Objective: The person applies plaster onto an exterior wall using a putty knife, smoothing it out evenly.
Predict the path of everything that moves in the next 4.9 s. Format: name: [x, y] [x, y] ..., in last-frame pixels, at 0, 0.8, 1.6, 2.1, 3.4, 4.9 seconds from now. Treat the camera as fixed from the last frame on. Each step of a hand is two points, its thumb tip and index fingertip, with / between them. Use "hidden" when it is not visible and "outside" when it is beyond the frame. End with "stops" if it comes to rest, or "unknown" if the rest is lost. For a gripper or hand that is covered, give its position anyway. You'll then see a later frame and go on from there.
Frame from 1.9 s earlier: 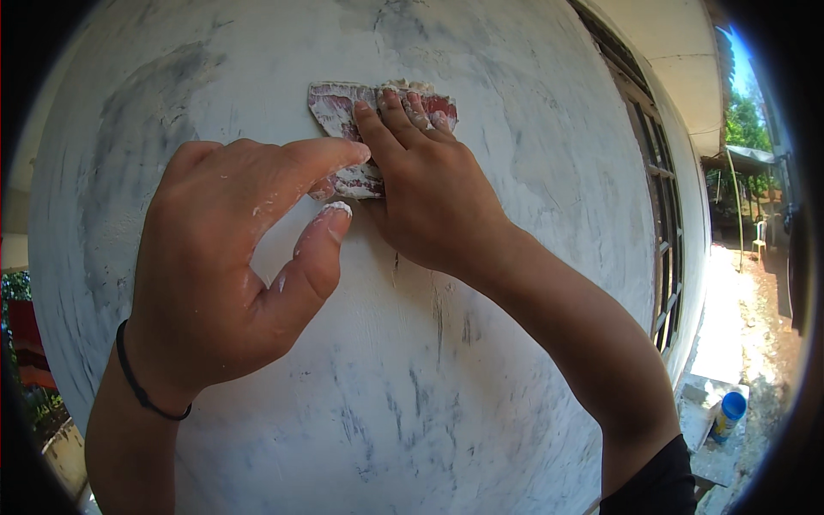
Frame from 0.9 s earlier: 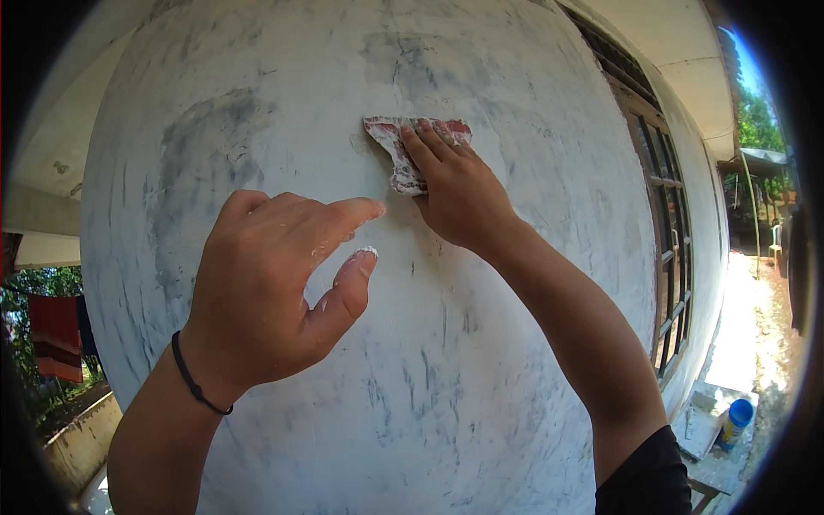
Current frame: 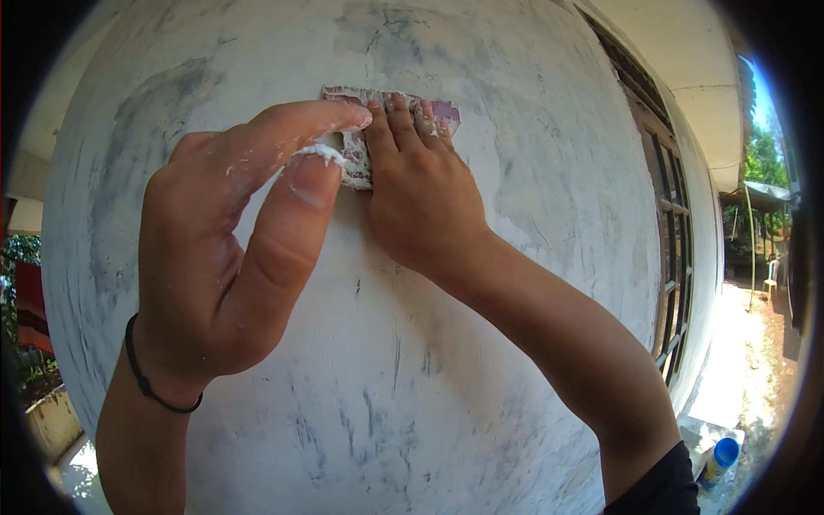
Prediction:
red plaster-covered putty knife: [380, 126] [388, 138] [379, 144] [380, 143] [371, 181] [393, 156]
left hand: [302, 172]/[344, 119] [296, 172]/[354, 105] [291, 169]/[302, 55] [270, 178]/[308, 73] [247, 289]/[261, 169] [233, 345]/[266, 229]
right hand: [370, 170]/[383, 105] [385, 187]/[383, 121] [361, 194]/[389, 121] [376, 197]/[387, 129] [357, 262]/[361, 174] [399, 211]/[386, 148]

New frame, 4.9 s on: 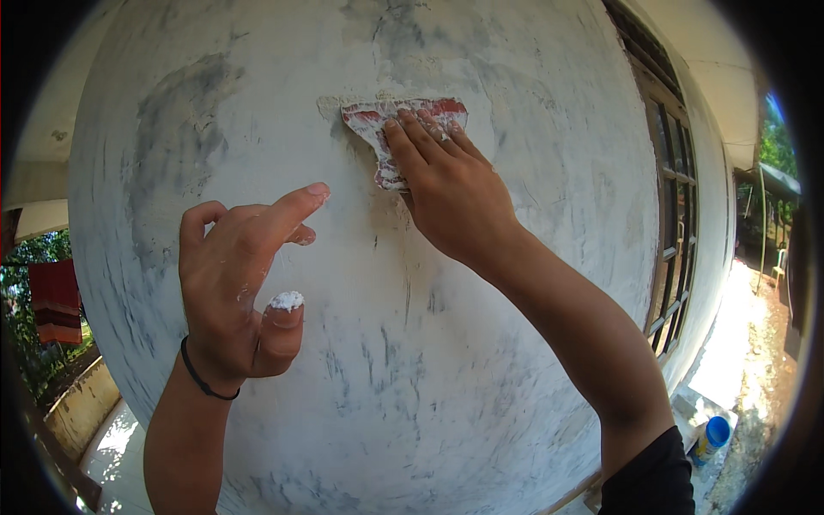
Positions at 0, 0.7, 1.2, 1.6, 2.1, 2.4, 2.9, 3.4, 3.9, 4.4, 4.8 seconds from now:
red plaster-covered putty knife: [400, 133] [382, 147] [389, 131] [423, 158] [388, 136] [393, 138] [402, 154] [387, 159] [382, 163] [407, 195] [445, 141]
left hand: [295, 289]/[310, 208] [293, 294]/[293, 185] [331, 219]/[346, 136] [348, 183]/[365, 107] [349, 199]/[346, 114] [311, 196]/[323, 103] [327, 209]/[337, 126] [300, 244]/[305, 149] [302, 238]/[313, 155] [314, 255]/[333, 142] [284, 262]/[311, 139]
right hand: [407, 178]/[394, 127] [368, 199]/[371, 140] [390, 175]/[387, 125] [447, 206]/[420, 150] [382, 191]/[371, 138] [398, 184]/[384, 130] [410, 201]/[397, 148] [395, 206]/[380, 153] [388, 210]/[377, 154] [424, 242]/[400, 196] [468, 191]/[453, 133]

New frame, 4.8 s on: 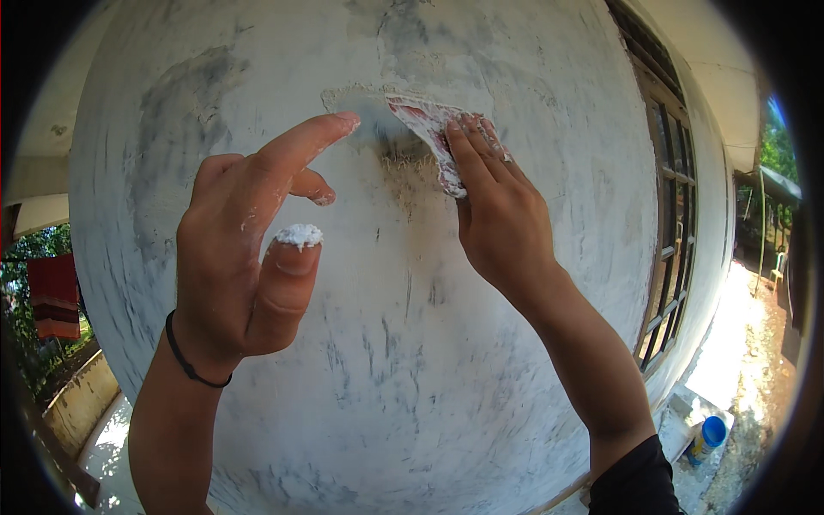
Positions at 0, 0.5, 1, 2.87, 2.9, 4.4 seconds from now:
red plaster-covered putty knife: [451, 136] [397, 149] [399, 149] [405, 263] [407, 263] [430, 201]
left hand: [303, 244]/[323, 131] [319, 285]/[312, 166] [315, 296]/[294, 162] [299, 388]/[309, 241] [299, 389]/[310, 244] [347, 362]/[346, 243]
right hand: [472, 186]/[458, 129] [386, 206]/[397, 144] [398, 197]/[398, 143] [392, 324]/[403, 294] [395, 322]/[407, 293] [428, 250]/[424, 204]

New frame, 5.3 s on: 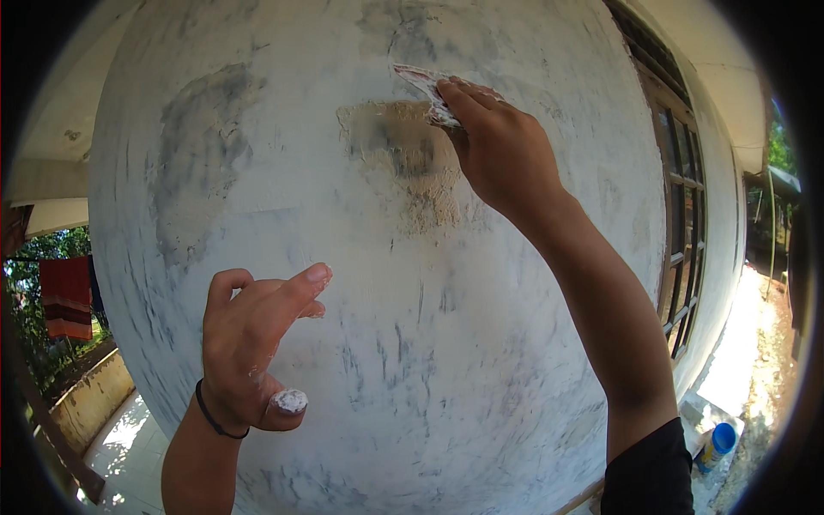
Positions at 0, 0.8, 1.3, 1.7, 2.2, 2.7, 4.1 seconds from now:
red plaster-covered putty knife: [438, 93] [435, 251] [417, 176] [429, 292] [413, 173] [362, 209] [388, 244]
left hand: [319, 410]/[315, 284] [357, 402]/[358, 284] [346, 386]/[346, 286] [387, 299]/[389, 206] [327, 251]/[338, 172] [182, 260]/[230, 140] [175, 341]/[220, 214]
right hand: [449, 120]/[444, 86] [451, 276]/[438, 237] [416, 219]/[414, 175] [435, 331]/[431, 288] [407, 216]/[405, 173] [362, 171]/[392, 197] [372, 288]/[371, 256]

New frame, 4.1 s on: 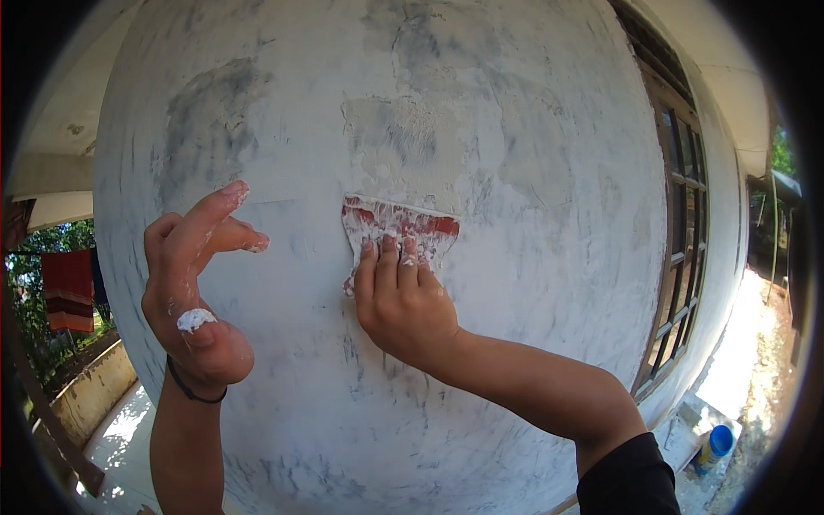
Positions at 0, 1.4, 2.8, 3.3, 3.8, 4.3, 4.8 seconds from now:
red plaster-covered putty knife: [393, 237] [421, 286] [420, 89] [464, 112] [463, 71] [344, 229] [422, 160]
left hand: [187, 321]/[233, 202] [294, 319]/[317, 220] [220, 352]/[246, 234] [252, 261]/[295, 186] [246, 270]/[285, 201] [193, 277]/[263, 183] [236, 280]/[289, 191]
right hand: [376, 279]/[376, 248] [436, 320]/[432, 280] [419, 39]/[440, 69] [479, 81]/[495, 98] [479, 80]/[484, 90] [347, 263]/[345, 243] [425, 201]/[419, 171]

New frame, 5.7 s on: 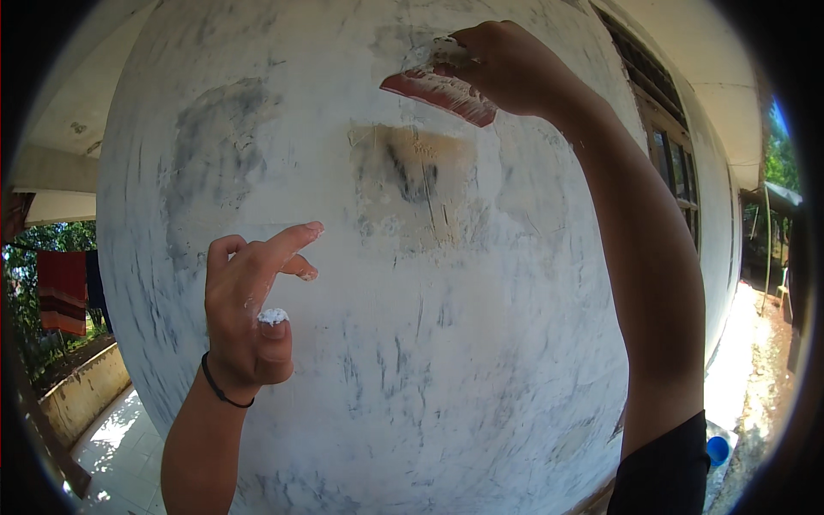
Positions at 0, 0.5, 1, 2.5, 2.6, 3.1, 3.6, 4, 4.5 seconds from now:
red plaster-covered putty knife: [438, 80] [383, 265] [474, 173] [324, 202] [250, 190] [441, 104] [307, 280] [401, 178] [417, 180]
left hand: [284, 313]/[310, 240] [297, 308]/[330, 228] [279, 319]/[315, 232] [122, 359]/[196, 233] [94, 372]/[171, 223] [135, 362]/[213, 209] [145, 381]/[205, 242] [142, 390]/[192, 285] [193, 427]/[248, 265]
right hand: [446, 65]/[446, 61] [407, 296]/[412, 286] [493, 145]/[503, 165] [282, 226]/[288, 221] [262, 236]/[266, 230] [455, 126]/[458, 135] [323, 323]/[319, 289] [392, 215]/[391, 193] [442, 215]/[440, 195]

